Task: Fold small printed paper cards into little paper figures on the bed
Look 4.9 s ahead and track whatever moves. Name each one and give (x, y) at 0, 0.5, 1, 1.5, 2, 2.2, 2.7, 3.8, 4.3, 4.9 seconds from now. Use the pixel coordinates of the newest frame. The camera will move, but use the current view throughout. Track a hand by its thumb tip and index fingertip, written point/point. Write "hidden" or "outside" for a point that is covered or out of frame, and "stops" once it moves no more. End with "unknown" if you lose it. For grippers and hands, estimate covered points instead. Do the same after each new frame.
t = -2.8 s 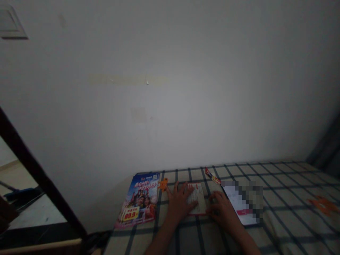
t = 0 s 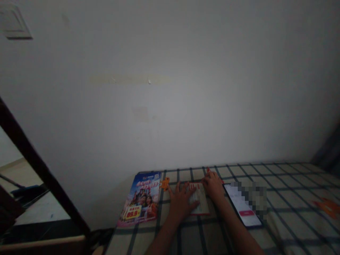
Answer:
right hand: (204, 181)/(202, 182) (205, 182)/(203, 183) (205, 185)/(204, 187) (208, 194)/(205, 195) (207, 194)/(205, 194) (206, 191)/(204, 191) (208, 198)/(207, 200) (212, 207)/(209, 208) (207, 195)/(205, 196) (203, 183)/(203, 185)

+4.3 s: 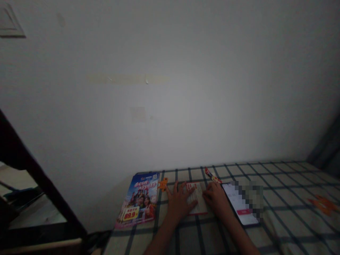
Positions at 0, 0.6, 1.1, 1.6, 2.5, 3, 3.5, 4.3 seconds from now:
right hand: (205, 195)/(204, 196) (201, 183)/(201, 185) (200, 180)/(200, 181) (201, 182)/(200, 182) (206, 197)/(204, 199) (209, 208)/(208, 211) (211, 211)/(208, 213) (207, 198)/(197, 194)

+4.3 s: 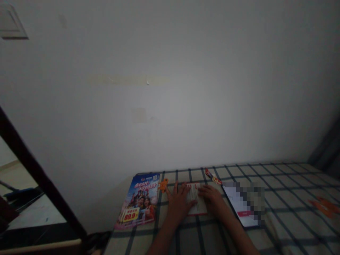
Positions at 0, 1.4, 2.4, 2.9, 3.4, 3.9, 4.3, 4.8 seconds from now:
red and white printed paper card: (195, 199) (193, 192) (193, 194) (193, 194) (193, 193) (194, 193) (196, 197) (196, 197)
left hand: (196, 201)/(190, 187) (193, 203)/(193, 202) (188, 198)/(190, 190) (189, 197)/(191, 195) (191, 197)/(192, 192) (194, 200)/(194, 194) (194, 201)/(195, 200) (191, 201)/(194, 195)
right hand: (207, 199)/(198, 195) (206, 202)/(203, 200) (203, 199)/(201, 198) (202, 200)/(199, 195) (202, 198)/(199, 188) (203, 198)/(200, 196) (203, 199)/(201, 192) (202, 201)/(200, 195)

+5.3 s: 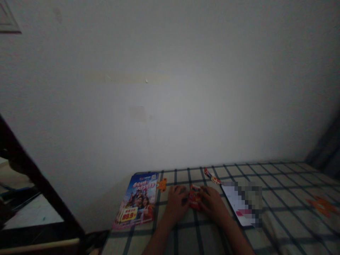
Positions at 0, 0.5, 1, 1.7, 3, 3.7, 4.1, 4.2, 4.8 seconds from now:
right hand: (201, 201)/(198, 194) (199, 202)/(197, 195) (202, 199)/(196, 192) (202, 199)/(195, 193) (201, 192)/(199, 186) (199, 191)/(199, 183) (200, 192)/(196, 186) stops

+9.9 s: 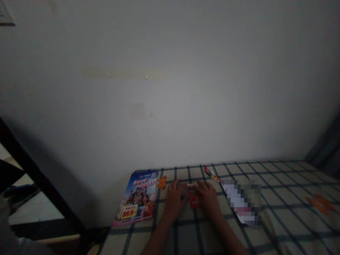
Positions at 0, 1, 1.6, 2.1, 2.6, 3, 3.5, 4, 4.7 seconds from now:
right hand: (200, 194)/(193, 187) (199, 194)/(193, 187) (199, 194)/(193, 187) (199, 193)/(193, 187) (199, 192)/(194, 186) (203, 189)/(200, 188) (201, 190)/(199, 189) (203, 192)/(199, 189) (207, 199)/(198, 190)

